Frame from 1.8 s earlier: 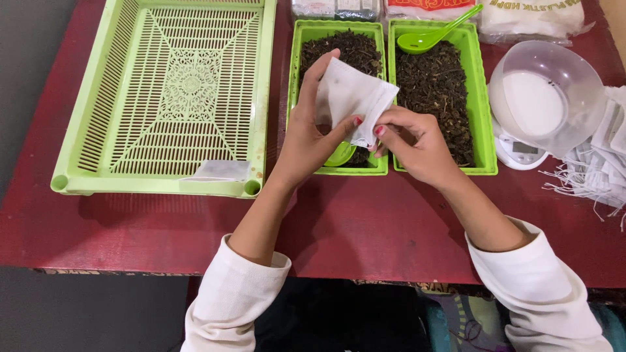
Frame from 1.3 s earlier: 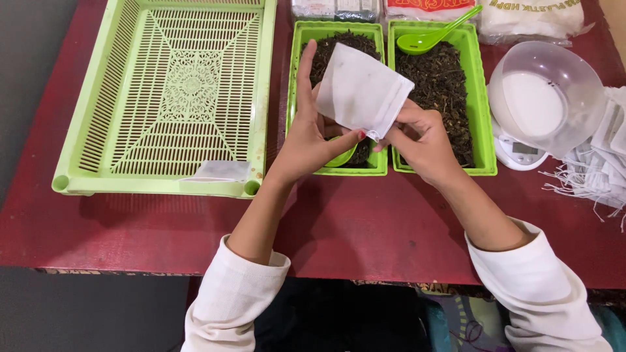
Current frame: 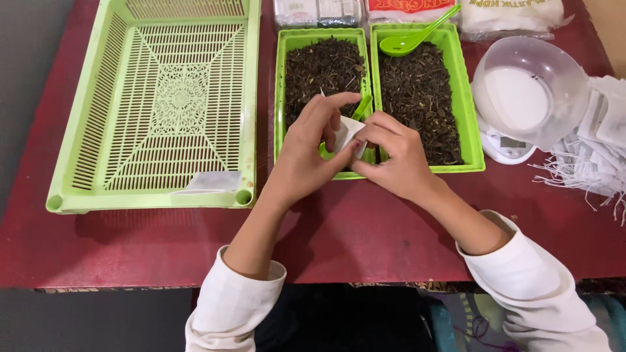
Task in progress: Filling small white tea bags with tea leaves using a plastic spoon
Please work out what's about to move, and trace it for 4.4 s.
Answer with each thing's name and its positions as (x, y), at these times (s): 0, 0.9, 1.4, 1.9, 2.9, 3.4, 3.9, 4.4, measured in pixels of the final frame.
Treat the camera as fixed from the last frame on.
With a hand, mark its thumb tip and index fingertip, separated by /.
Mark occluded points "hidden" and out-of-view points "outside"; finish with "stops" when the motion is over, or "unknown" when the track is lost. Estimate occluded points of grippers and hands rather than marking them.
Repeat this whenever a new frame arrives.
small white tea bag: (346, 134) (350, 119) (356, 128) (322, 103) (362, 122) (362, 127) stops
green plastic spoon: (415, 37) (415, 37) (415, 37) (412, 37) (430, 122) (455, 67) (426, 101) (437, 86)
left hand: (355, 142)/(358, 98) (341, 138)/(361, 134) (349, 146)/(366, 131) (300, 112)/(314, 93) (359, 133)/(383, 123) (360, 140)/(387, 119) (359, 135)/(383, 112) (359, 136)/(380, 111)
right hand: (350, 147)/(355, 146) (359, 137)/(360, 124) (431, 40)/outside (440, 27)/(443, 23) (438, 119)/(429, 119) (461, 99)/(453, 102) (434, 116)/(425, 119) (446, 111)/(436, 116)

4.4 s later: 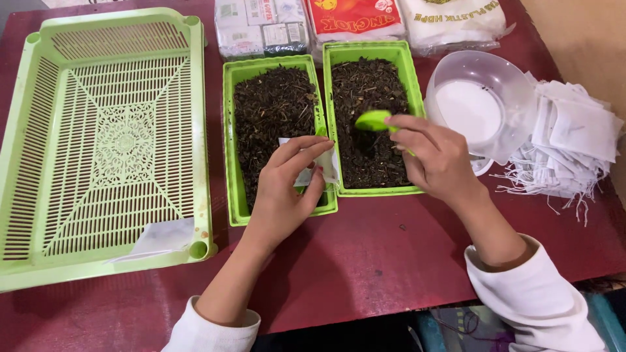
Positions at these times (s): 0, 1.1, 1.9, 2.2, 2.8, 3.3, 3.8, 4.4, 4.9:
green plastic spoon: (381, 121) (375, 152) (373, 151) (374, 144) (397, 136) (391, 100) (388, 144) (392, 84) (382, 93)
right hand: (400, 137)/(391, 142) (401, 157)/(390, 157) (380, 156)/(381, 157) (380, 147)/(387, 156) (422, 121)/(416, 124) (403, 135)/(398, 134) (402, 168)/(394, 164) (417, 98)/(401, 99) (409, 91)/(396, 92)

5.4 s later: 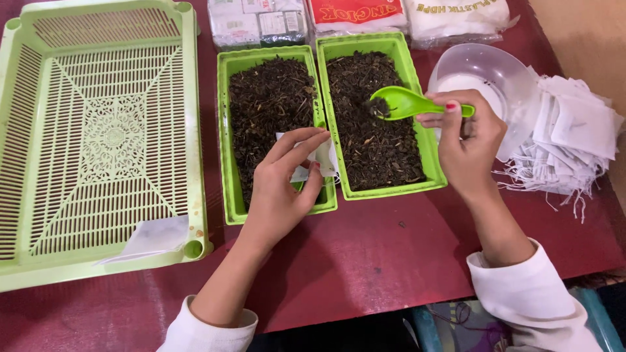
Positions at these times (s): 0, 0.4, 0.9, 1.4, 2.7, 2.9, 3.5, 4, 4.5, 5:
green plastic spoon: (414, 104) (417, 93) (417, 139) (410, 131) (416, 143) (400, 148) (412, 137) (428, 127) (391, 151) (357, 167)
right hand: (456, 103)/(438, 104) (433, 132)/(426, 120) (388, 167)/(402, 162) (421, 161)/(415, 155) (429, 106)/(425, 116) (400, 141)/(403, 140) (441, 113)/(431, 119) (464, 118)/(452, 119) (424, 163)/(417, 152) (362, 212)/(360, 203)

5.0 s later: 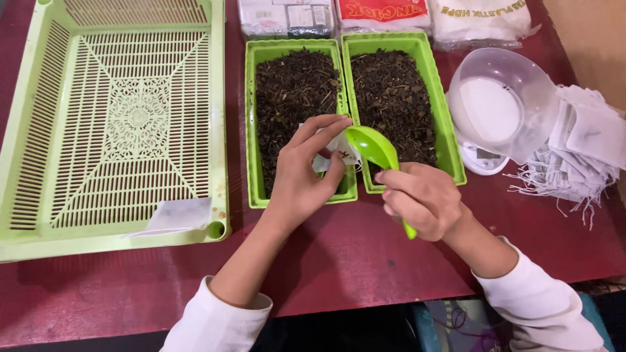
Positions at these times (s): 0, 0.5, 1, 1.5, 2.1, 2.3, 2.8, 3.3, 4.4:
small white tea bag: (333, 150) (306, 139) (330, 133) (289, 124) (271, 116) (278, 123) (316, 136) (331, 146) (335, 145)
green plastic spoon: (382, 158) (475, 114) (460, 121) (458, 123) (452, 125) (450, 124) (440, 132) (424, 132) (431, 134)
left hand: (337, 155)/(352, 124) (293, 127)/(304, 94) (299, 122)/(305, 119) (267, 125)/(261, 127) (239, 108)/(226, 104) (244, 110)/(238, 112) (319, 141)/(314, 142) (313, 165)/(335, 151) (330, 157)/(337, 153)
right hand: (384, 203)/(383, 194) (519, 116)/(513, 111) (499, 133)/(485, 125) (492, 132)/(477, 124) (483, 133)/(468, 126) (480, 131)/(467, 125) (460, 120)/(449, 121) (437, 117)/(423, 117) (453, 123)/(439, 123)

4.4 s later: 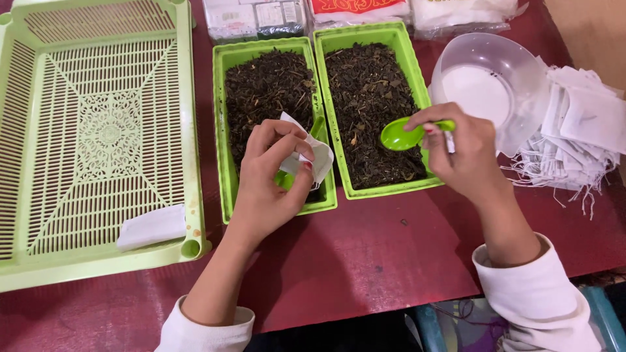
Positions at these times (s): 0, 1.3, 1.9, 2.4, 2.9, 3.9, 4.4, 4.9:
green plastic spoon: (411, 132) (408, 123) (409, 116) (422, 136) (410, 127) (403, 129) (420, 133) (382, 141)
right hand: (433, 120)/(419, 120) (417, 123)/(409, 124) (420, 122)/(411, 123) (410, 130)/(405, 124) (420, 111)/(401, 110) (415, 117)/(400, 121) (426, 134)/(415, 128) (378, 148)/(377, 149)

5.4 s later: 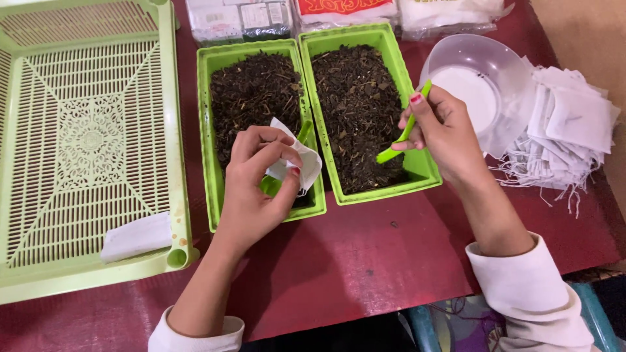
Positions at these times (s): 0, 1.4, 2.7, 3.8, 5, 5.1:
small white tea bag: (295, 156) (296, 158) (297, 158) (304, 148) (303, 182) (299, 180)
green plastic spoon: (404, 136) (401, 116) (391, 122) (431, 127) (356, 176) (347, 173)
left hand: (294, 171)/(297, 168) (295, 172)/(298, 169) (295, 172)/(298, 170) (299, 165)/(311, 158) (309, 170)/(321, 170) (307, 166)/(317, 164)
right hand: (414, 92)/(404, 110) (428, 124)/(418, 94) (413, 115)/(404, 114) (497, 101)/(480, 104) (376, 225)/(365, 199) (358, 234)/(349, 205)

